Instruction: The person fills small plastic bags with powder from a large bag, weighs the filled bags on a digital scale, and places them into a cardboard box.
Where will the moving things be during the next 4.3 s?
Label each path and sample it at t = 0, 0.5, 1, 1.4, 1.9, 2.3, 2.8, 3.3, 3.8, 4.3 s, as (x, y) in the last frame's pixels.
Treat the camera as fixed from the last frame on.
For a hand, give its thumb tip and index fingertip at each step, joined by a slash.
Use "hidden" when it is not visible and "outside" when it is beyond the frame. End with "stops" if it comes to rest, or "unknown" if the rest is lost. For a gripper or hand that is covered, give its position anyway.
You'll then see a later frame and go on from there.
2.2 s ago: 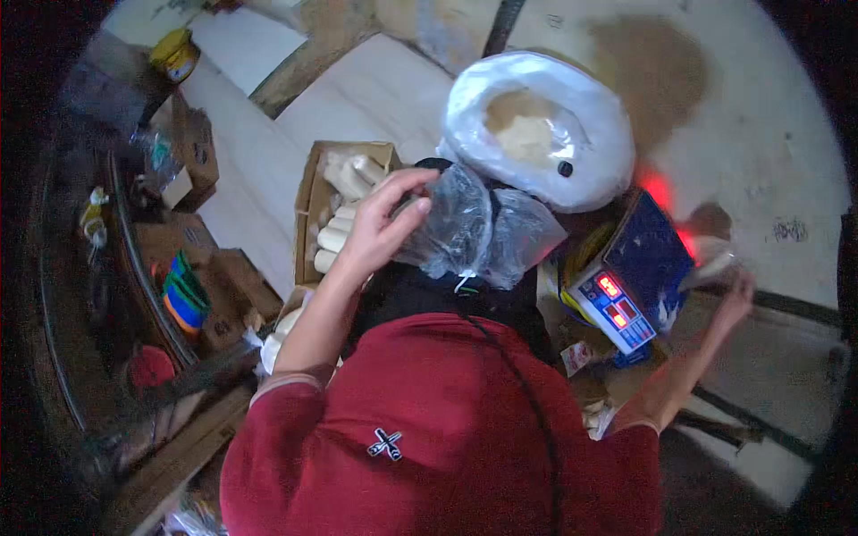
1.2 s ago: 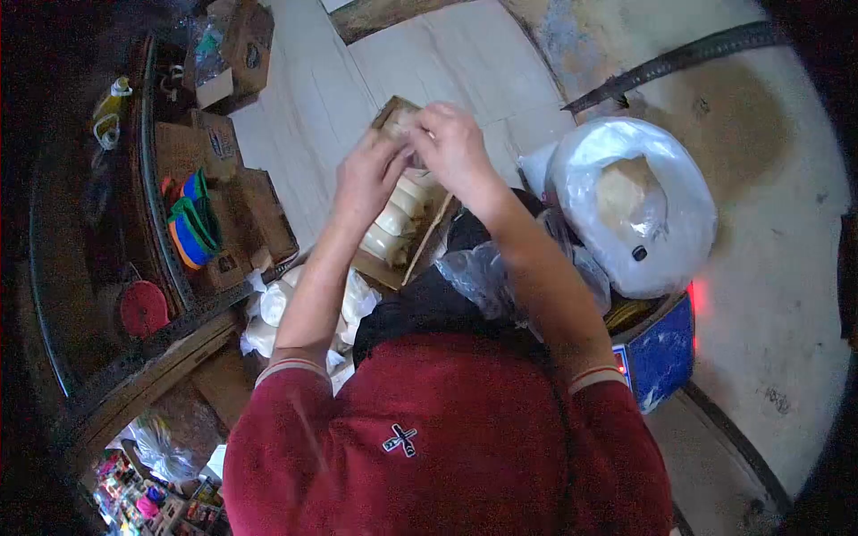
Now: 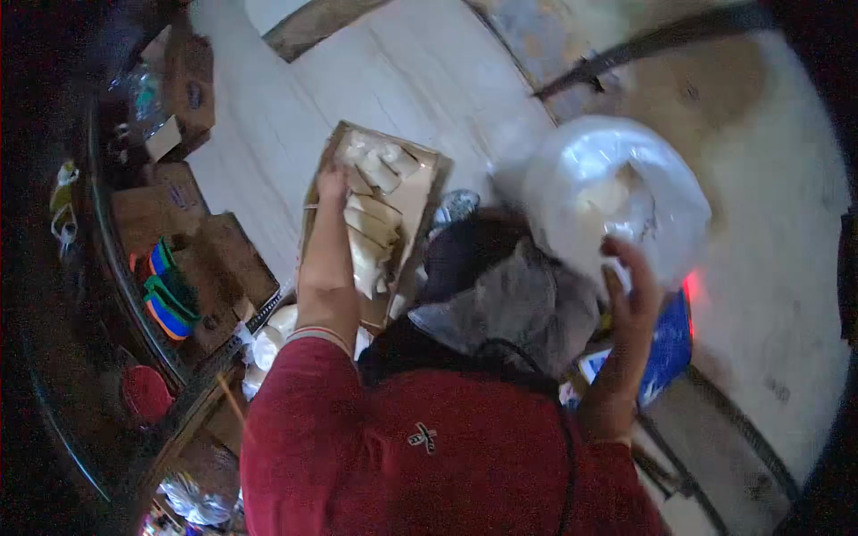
small clear plastic bag: hidden hidden hidden hidden (627, 208) (647, 227) (681, 255) (706, 303) (695, 318) (678, 297)
left hand: (342, 164)/(342, 167) (344, 239)/(341, 222) (474, 300)/(467, 252) (530, 290)/(542, 251) (460, 257)/(461, 215) (537, 260)/(552, 218) (641, 343)/(646, 319) (690, 322)/(719, 295) (682, 309)/(711, 290) (690, 298)/(685, 288)
right hand: (613, 266)/(613, 244) (649, 308)/(683, 293) (678, 440)/(692, 441) (674, 377)/(680, 368) (636, 209)/(639, 208) (668, 223)/(669, 217) (707, 259)/(712, 252) (658, 340)/(679, 327) (724, 320)/(713, 309) (689, 297)/(684, 289)

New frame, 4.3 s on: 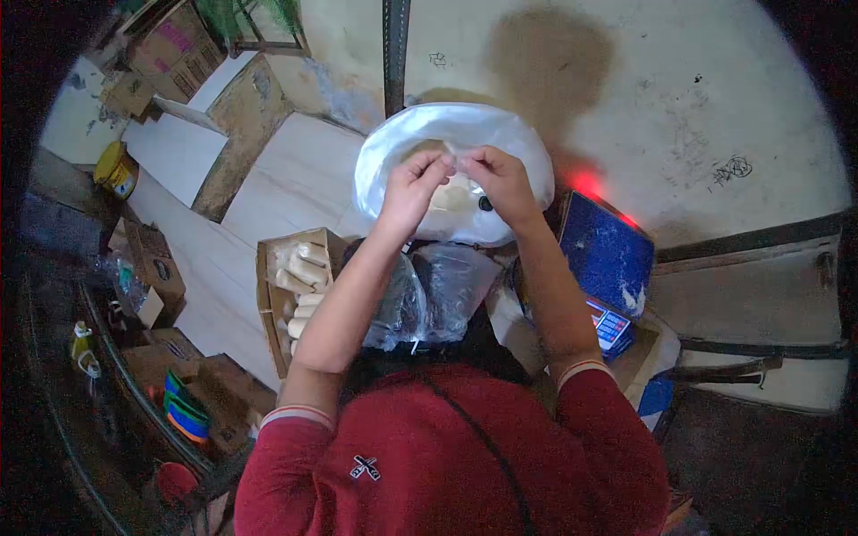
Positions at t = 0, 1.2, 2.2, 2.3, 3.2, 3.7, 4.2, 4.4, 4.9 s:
small clear plastic bag: (453, 172) (458, 177) (288, 212) (298, 206) (357, 184) (424, 181) stops
clear cut-bottle scoop with black cap: (459, 200) hidden (439, 169) (441, 167) (438, 174) (463, 167) (460, 167) (455, 160) (452, 160)
left hand: (446, 160)/(453, 162) (439, 173)/(441, 166) (269, 231)/(271, 218) (274, 225)/(277, 211) (327, 194)/(344, 175) (413, 168)/(420, 163) (410, 167)/(418, 165) (415, 165)/(425, 159) (421, 169)/(429, 154)
right hand: (464, 164)/(464, 165) (468, 160)/(475, 157) (449, 172)/(452, 167) (452, 176)/(455, 172) (434, 187)/(443, 176) (491, 184)/(498, 154) (475, 183)/(481, 156) (471, 179)/(472, 152) (466, 175)/(462, 153)

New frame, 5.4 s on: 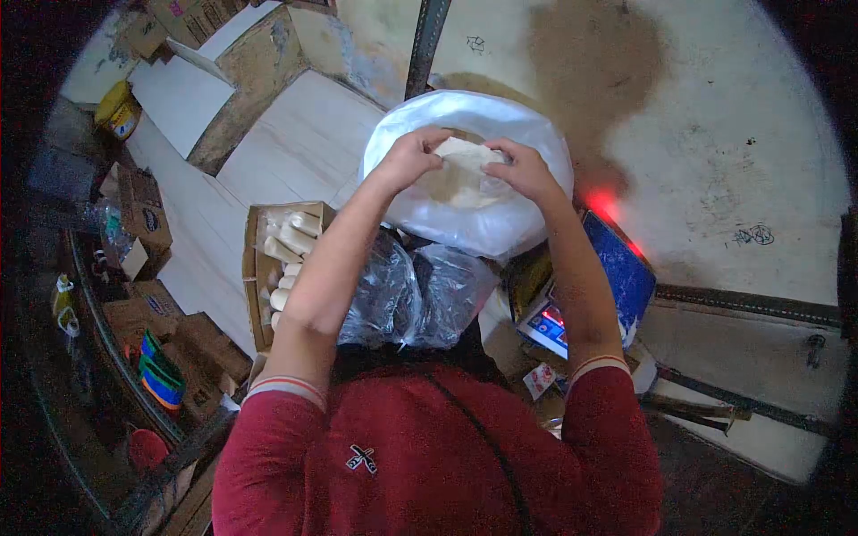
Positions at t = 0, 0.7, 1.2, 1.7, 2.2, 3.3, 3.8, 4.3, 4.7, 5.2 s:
small clear plastic bag: (440, 181) (448, 176) (447, 170) (445, 171) (432, 167) (417, 127) (423, 147) (444, 173) (457, 177) (457, 175)
clear cut-bottle scoop with black cap: (472, 157) (491, 139) (498, 109) (497, 106) (546, 145) (442, 171) (482, 155) (492, 139) (511, 126) (518, 112)
left hand: (439, 165)/(452, 137) (449, 156)/(464, 136) (468, 143)/(477, 122) (465, 142)/(475, 121) (434, 140)/(445, 128) (411, 105)/(431, 88) (423, 127)/(439, 108) (455, 139)/(467, 118) (469, 146)/(480, 118) (472, 143)/(484, 107)
right hand: (487, 171)/(486, 150) (491, 147)/(484, 132) (482, 129)/(481, 125) (484, 117)/(477, 116) (532, 154)/(527, 139) (429, 185)/(442, 172) (496, 177)/(500, 152) (503, 157)/(507, 134) (505, 139)/(500, 122) (503, 125)/(495, 120)

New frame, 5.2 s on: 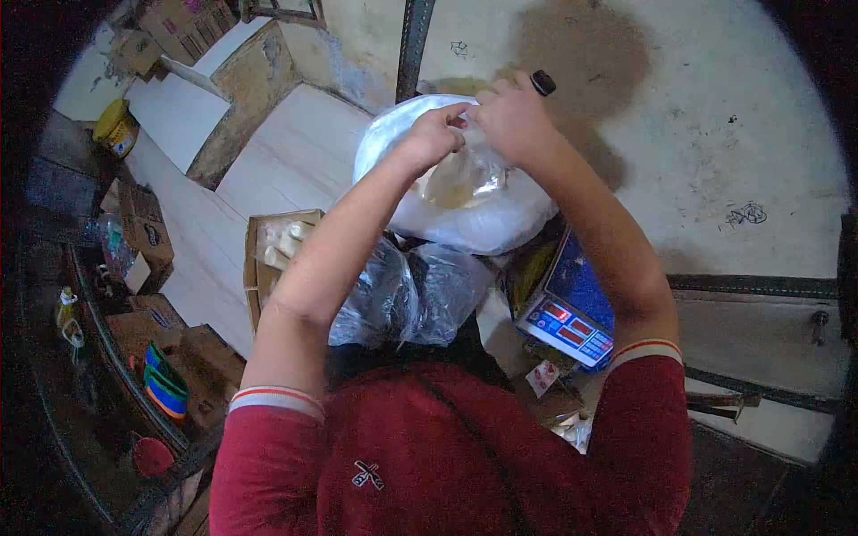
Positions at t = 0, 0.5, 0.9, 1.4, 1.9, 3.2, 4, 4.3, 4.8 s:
small clear plastic bag: (445, 174) (441, 172) (425, 169) (417, 164) (431, 159) (449, 158) (606, 203) (658, 271) (630, 282)
clear cut-bottle scoop with black cap: (496, 107) (500, 105) (546, 138) (481, 201) (481, 186) stops
left hand: (458, 142)/(468, 107) (454, 140)/(466, 107) (438, 145)/(441, 141) (424, 141)/(434, 131) (423, 119)/(425, 107) (467, 100)/(464, 103) (452, 137)/(457, 130) (314, 176)/(320, 171) (274, 214)/(282, 207)
right hand: (485, 122)/(477, 118) (492, 119)/(478, 111) (532, 156)/(525, 132) (467, 209)/(465, 186) (447, 132)/(446, 129) (504, 166)/(510, 152) (662, 201)/(659, 195) (678, 255)/(679, 251) (593, 272)/(599, 271)

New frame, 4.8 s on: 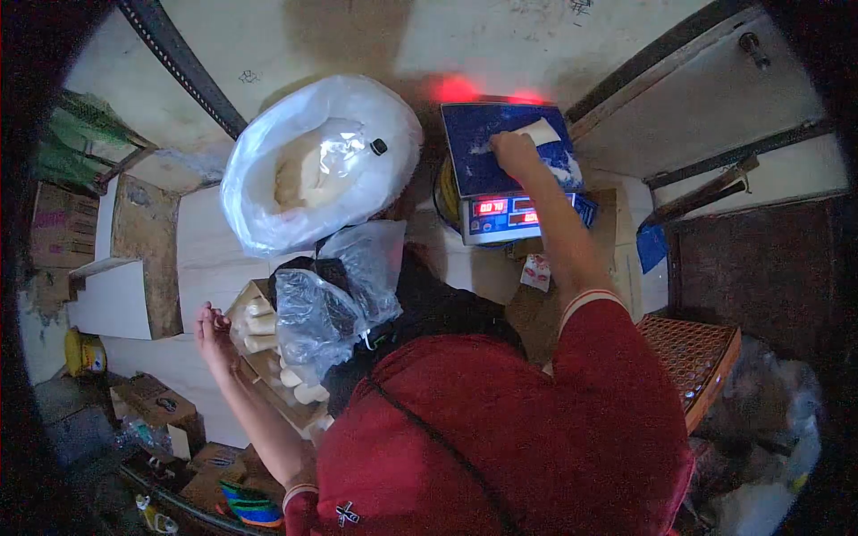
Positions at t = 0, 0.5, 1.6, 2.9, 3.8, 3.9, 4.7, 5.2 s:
small clear plastic bag: (538, 133) (517, 143) (517, 143) (517, 143) (520, 140) (518, 142) stops
clear cut-bottle scoop with black cap: (353, 157) (353, 157) (313, 167) (457, 189) (556, 195) (550, 195) (518, 207) (507, 222)
left hand: (204, 312)/(207, 303) (237, 267)/(202, 243) (282, 279)/(243, 272) (285, 273)/(260, 255) (486, 148)/(483, 147) (480, 151)/(477, 150) (478, 188)/(480, 181) (481, 172)/(482, 162)
right hand: (490, 150)/(497, 145) (309, 196)/(303, 158) (300, 168)/(311, 156) (446, 206)/(466, 175) (550, 197)/(568, 180) (542, 196)/(560, 177) (512, 216)/(528, 191) (502, 234)/(520, 209)

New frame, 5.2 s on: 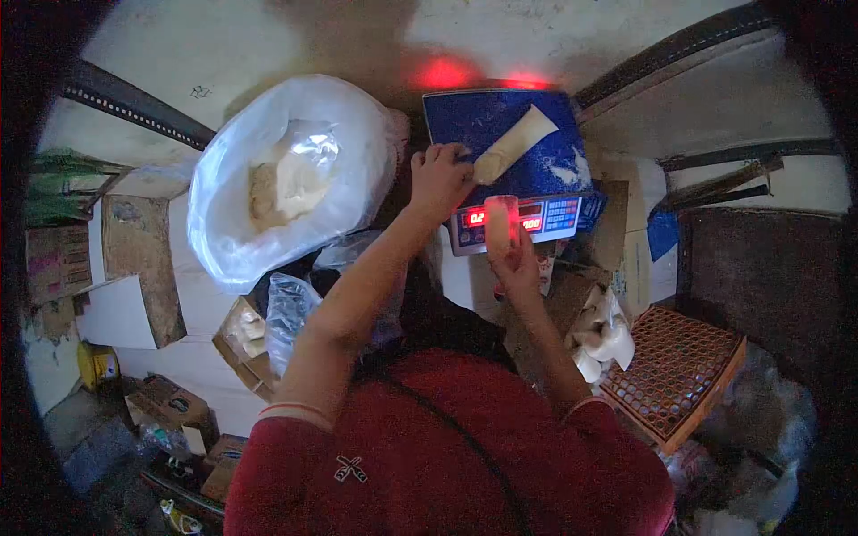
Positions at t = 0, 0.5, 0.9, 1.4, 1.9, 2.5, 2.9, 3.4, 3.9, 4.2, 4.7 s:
clear cut-bottle scoop with black cap: (503, 230) (496, 233) (461, 225) (475, 243) (469, 220) (469, 217) (467, 205) (467, 211) (468, 209) (471, 206) (462, 214)
left hand: (469, 183)/(471, 172) (456, 193)/(463, 181) (461, 177)/(465, 166) (471, 173)/(482, 154) (469, 181)/(472, 177) (471, 178)/(480, 172) (437, 167)/(450, 152) (325, 202)/(327, 183) (280, 241)/(280, 224) (249, 259)/(248, 244) (236, 278)/(234, 263)
right hand: (494, 255)/(515, 224) (488, 253)/(506, 222) (453, 249)/(472, 214) (463, 269)/(487, 231) (459, 233)/(479, 207) (471, 208)/(469, 203) (486, 191)/(469, 193) (466, 207)/(465, 205) (476, 198)/(469, 199) (481, 199)/(474, 198) (452, 223)/(462, 209)

